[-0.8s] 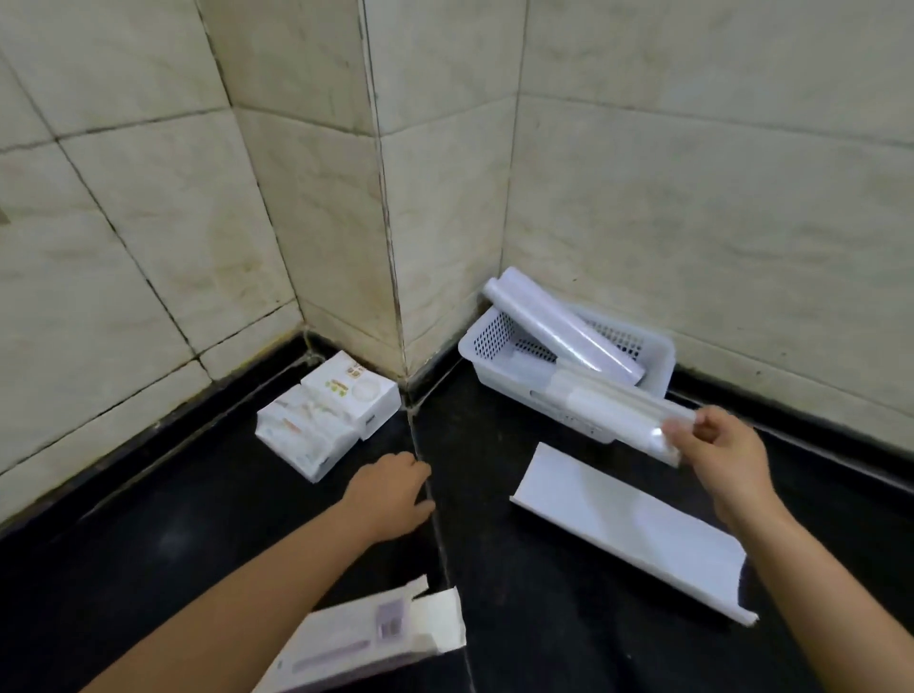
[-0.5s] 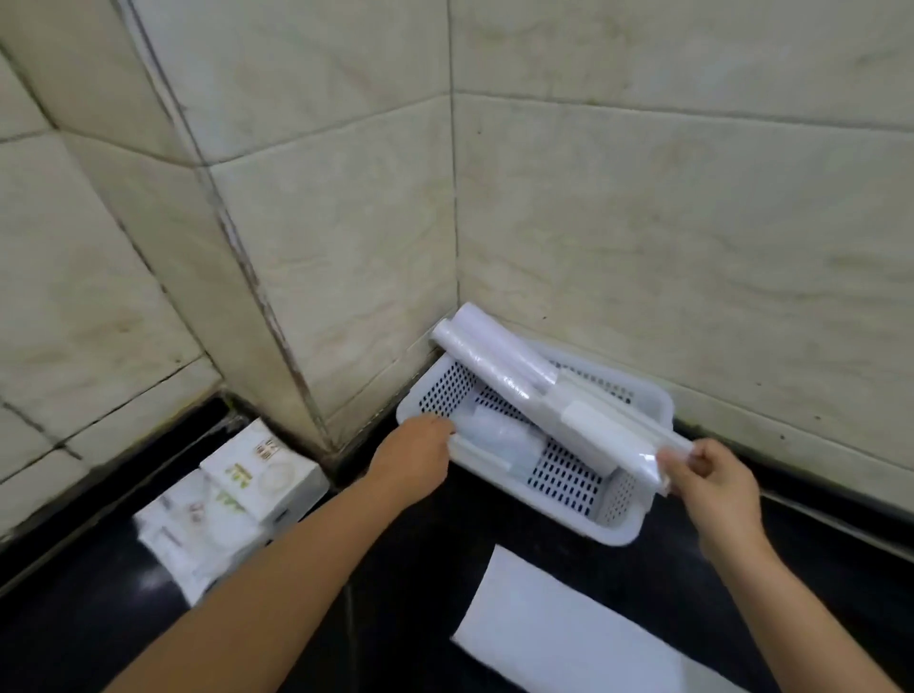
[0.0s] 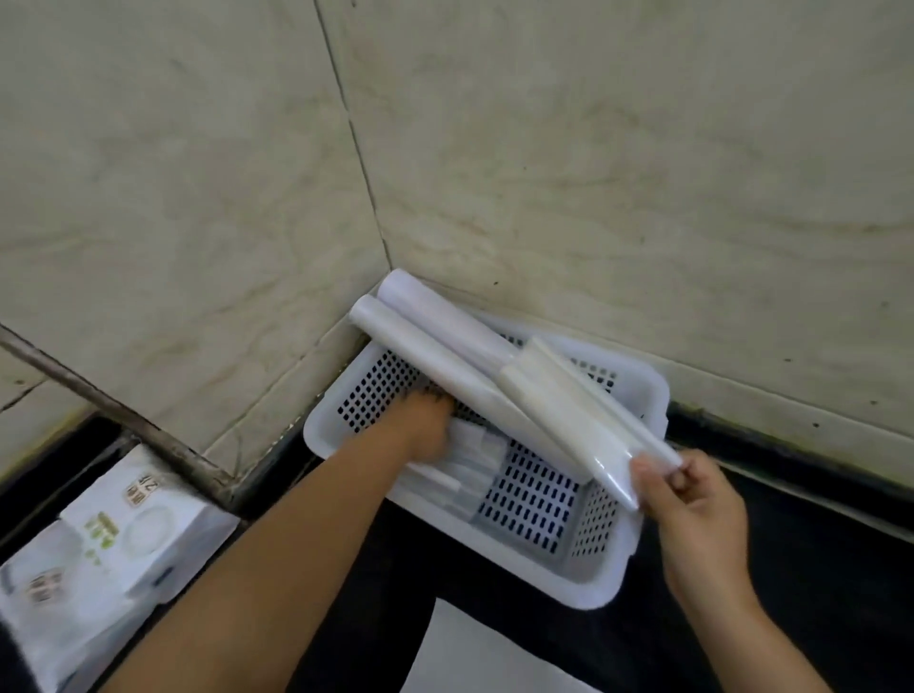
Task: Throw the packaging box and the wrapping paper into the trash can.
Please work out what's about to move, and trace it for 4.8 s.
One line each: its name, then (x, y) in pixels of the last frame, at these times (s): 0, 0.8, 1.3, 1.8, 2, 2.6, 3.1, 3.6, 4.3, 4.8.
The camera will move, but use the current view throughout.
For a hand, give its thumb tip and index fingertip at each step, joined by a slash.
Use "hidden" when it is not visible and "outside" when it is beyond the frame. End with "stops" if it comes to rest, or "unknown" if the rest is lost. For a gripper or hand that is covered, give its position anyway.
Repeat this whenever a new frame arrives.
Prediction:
folded bundle of white plastic bags: (586, 419) (496, 460) (453, 461) (447, 427) (447, 427) (447, 427) (447, 427) (447, 427) hidden hidden
small translucent plastic packet: (458, 466) (421, 476) (430, 479) (424, 456) (424, 456) (424, 456) (424, 456) (424, 456) hidden hidden
white wrapping paper with printed side: (486, 663) (486, 663) (486, 663) (486, 663) (486, 663) (486, 663) outside outside hidden hidden
left hand: (445, 431)/(449, 401) (384, 447)/(391, 461) (391, 447)/(404, 440) (357, 557)/(374, 520) outside outside outside outside unknown
right hand: (633, 459)/(645, 486) (544, 460)/(572, 478) (481, 508)/(494, 511) (476, 537)/(478, 516) outside/(425, 676) outside outside unknown

